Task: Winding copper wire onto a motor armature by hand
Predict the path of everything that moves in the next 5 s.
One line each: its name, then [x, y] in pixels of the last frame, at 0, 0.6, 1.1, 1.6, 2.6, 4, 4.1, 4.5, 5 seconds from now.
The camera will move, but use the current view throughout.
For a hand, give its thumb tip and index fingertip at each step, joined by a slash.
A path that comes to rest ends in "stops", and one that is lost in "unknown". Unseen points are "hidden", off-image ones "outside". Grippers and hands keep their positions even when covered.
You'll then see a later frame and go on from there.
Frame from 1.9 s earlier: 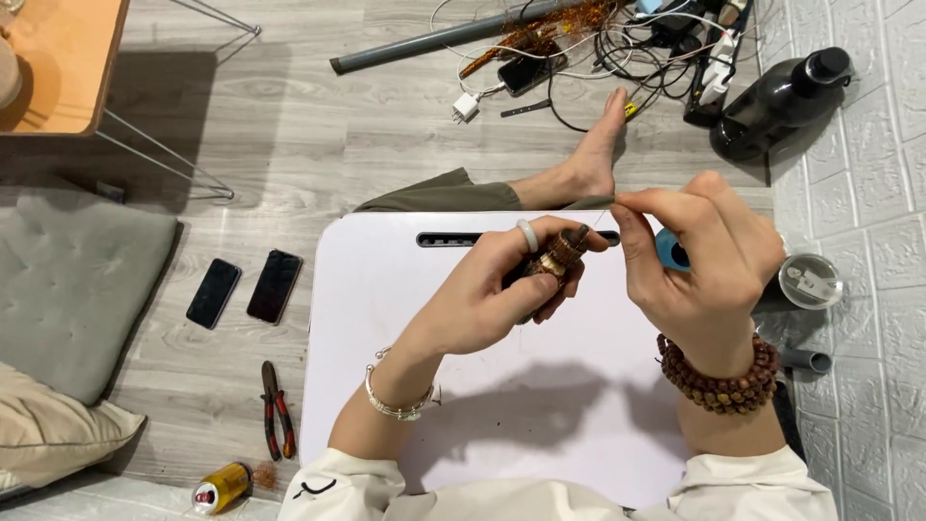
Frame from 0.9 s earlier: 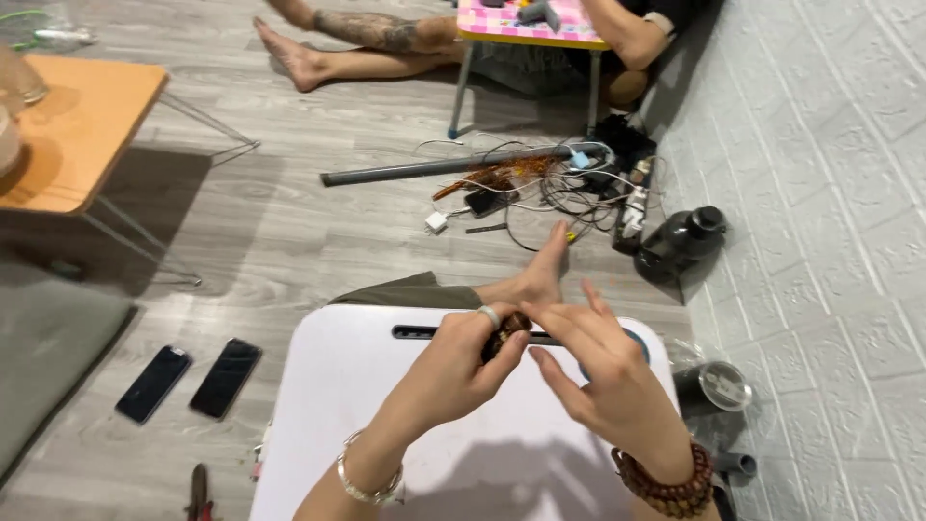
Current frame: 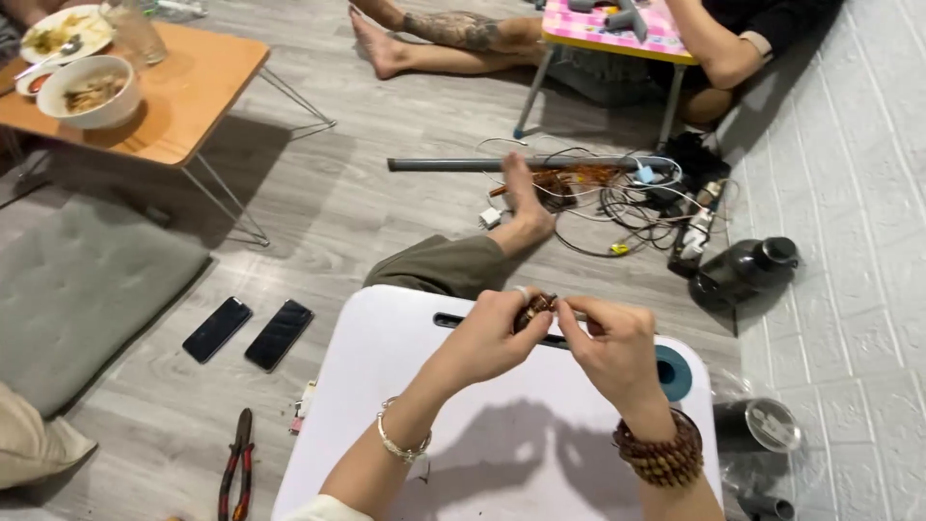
motor armature: [530, 311] [539, 307] [543, 325] [548, 334] [545, 341] [543, 330] stops
left hand: [552, 317]/[547, 328] [537, 310]/[560, 303] [541, 337]/[574, 308] [554, 350]/[583, 319] [555, 356]/[568, 348] [552, 344]/[571, 328] [554, 340]/[567, 327] [557, 340]/[568, 335] [554, 322]/[564, 339]
right hand: [562, 301]/[559, 311] [575, 288]/[569, 299] [593, 304]/[592, 319] [602, 314]/[609, 318] [602, 328]/[608, 303] [577, 329]/[582, 335] [576, 327]/[581, 332] [584, 324]/[579, 336] [575, 314]/[561, 322]

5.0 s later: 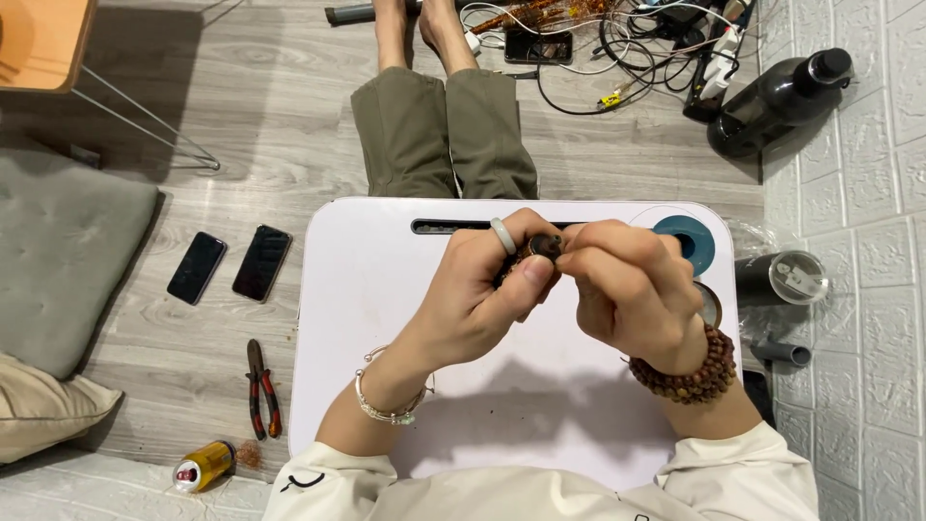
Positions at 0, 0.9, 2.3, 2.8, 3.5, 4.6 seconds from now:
motor armature: [532, 255] [486, 228] [501, 219] [505, 217] [504, 221] [437, 211]
left hand: [546, 253]/[562, 270] [484, 217]/[515, 228] [502, 211]/[529, 207] [505, 212]/[535, 201] [505, 216]/[536, 198] [425, 169]/[456, 156]
right hand: [573, 237]/[556, 250] [514, 254]/[531, 217] [523, 254]/[518, 231] [524, 247]/[524, 227] [530, 256]/[524, 224] outside

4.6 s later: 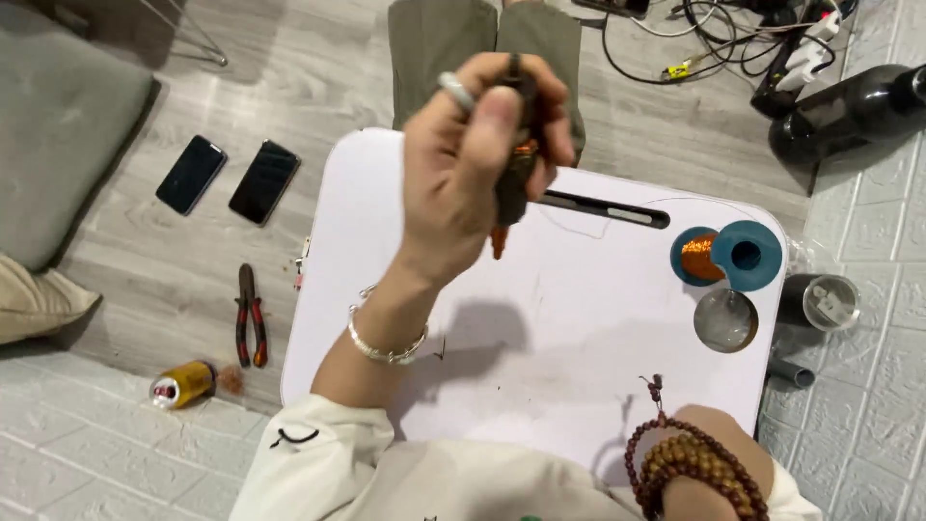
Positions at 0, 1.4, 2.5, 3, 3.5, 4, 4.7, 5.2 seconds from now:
motor armature: [517, 156] [549, 179] [624, 242] [625, 222] [611, 219] [602, 209] [588, 201] [585, 201]
left hand: [515, 101]/[555, 91] [549, 139]/[576, 133] [647, 205]/[684, 211] [645, 244]/[688, 213] [652, 237]/[675, 217] [633, 219]/[642, 211] [622, 207]/[618, 205] [618, 204]/[612, 200]
right hand: outside/[480, 517] [560, 237]/[571, 207] [750, 118]/[770, 113] [766, 125]/[783, 119] [775, 129]/[789, 128] [683, 191]/[773, 74] [568, 294]/[847, 186] [561, 266]/[740, 97]

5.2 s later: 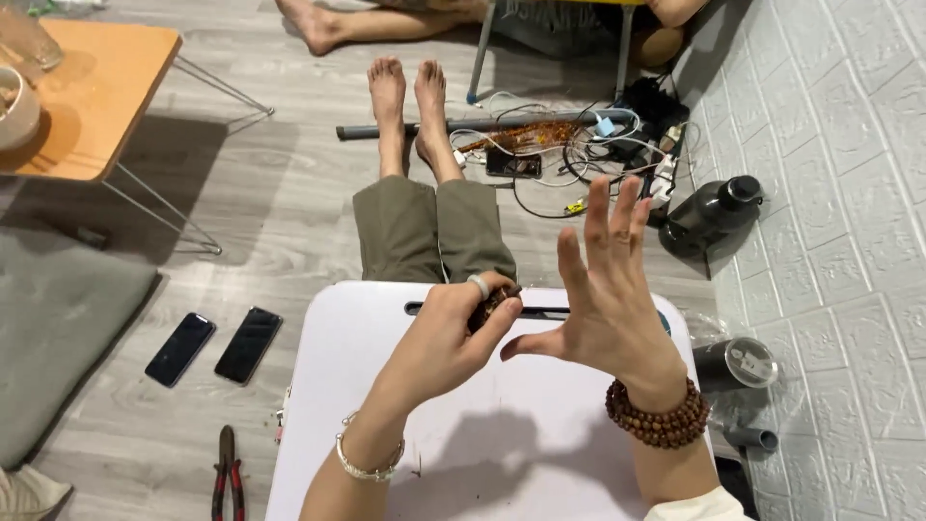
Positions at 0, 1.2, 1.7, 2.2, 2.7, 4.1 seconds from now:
motor armature: [493, 305] [489, 301] [492, 300] [500, 303] [500, 308] [473, 293]
left hand: [514, 304]/[515, 303] [512, 300]/[519, 297] [508, 295]/[524, 310] [507, 305]/[529, 309] [513, 307]/[535, 312] [463, 265]/[495, 275]
right hand: [493, 359]/[558, 231] [531, 293]/[524, 271] [524, 302]/[517, 296] [524, 300]/[527, 301] [531, 299]/[531, 312] [490, 331]/[478, 331]

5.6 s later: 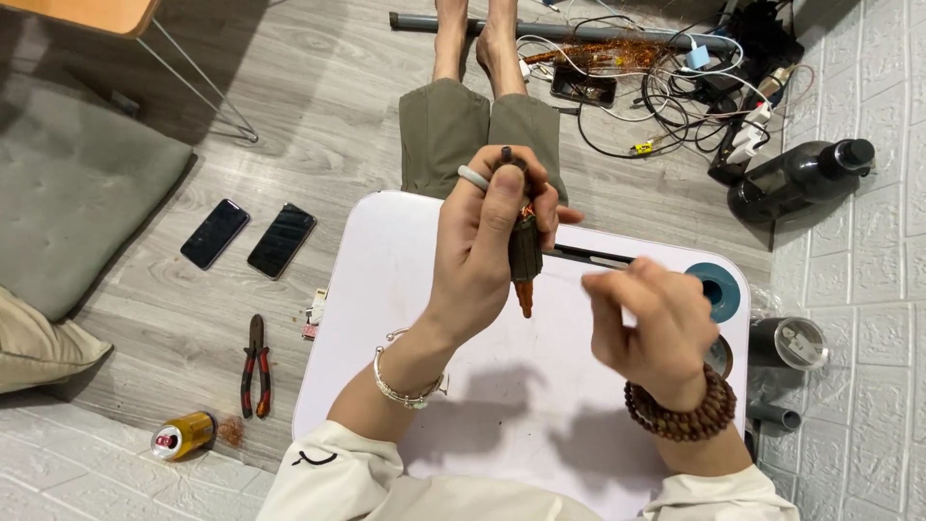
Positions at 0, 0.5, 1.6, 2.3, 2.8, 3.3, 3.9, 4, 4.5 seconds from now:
motor armature: [524, 234] [567, 260] [554, 245] [516, 223] [553, 248] [620, 281] [630, 299] [633, 301] [621, 294]
thin copper wire strand: hidden hidden [584, 300] [527, 304] [620, 270] [732, 229] [694, 262] [690, 259] [683, 257]
left hand: [510, 176]/[540, 178] [593, 260]/[611, 216] [559, 219]/[577, 192] [496, 174]/[515, 157] [569, 212]/[583, 202] [635, 295]/[646, 289] [626, 311]/[665, 298] [626, 313]/[664, 300] [623, 308]/[651, 297]
right hand: [597, 266]/[595, 276] [603, 281]/[605, 290] [611, 318]/[619, 313] [558, 356]/[551, 350] [910, 346]/[918, 369] [690, 227]/[702, 209] [705, 247]/[723, 262] [702, 242]/[717, 257] [694, 240]/[710, 258]

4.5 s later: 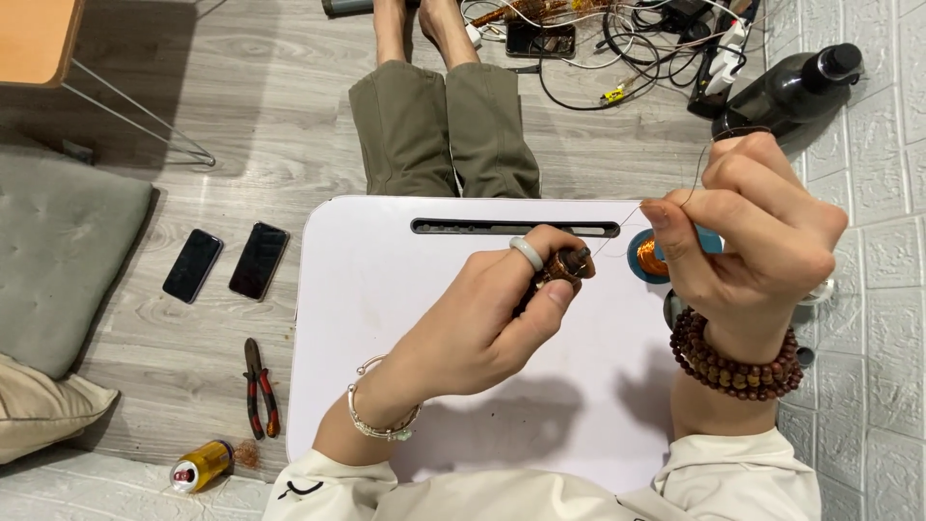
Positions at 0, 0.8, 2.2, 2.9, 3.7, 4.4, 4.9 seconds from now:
motor armature: [557, 275] [495, 237] [536, 290] [532, 277] [526, 254] [516, 241] [498, 244]
thin copper wire strand: [628, 219] hidden [571, 294] [547, 275] hidden hidden hidden
left hand: [560, 290]/[590, 273] [505, 250]/[522, 224] [541, 310]/[565, 293] [544, 285]/[558, 286] [528, 246]/[559, 244] [521, 243]/[548, 239] [501, 242]/[533, 235]

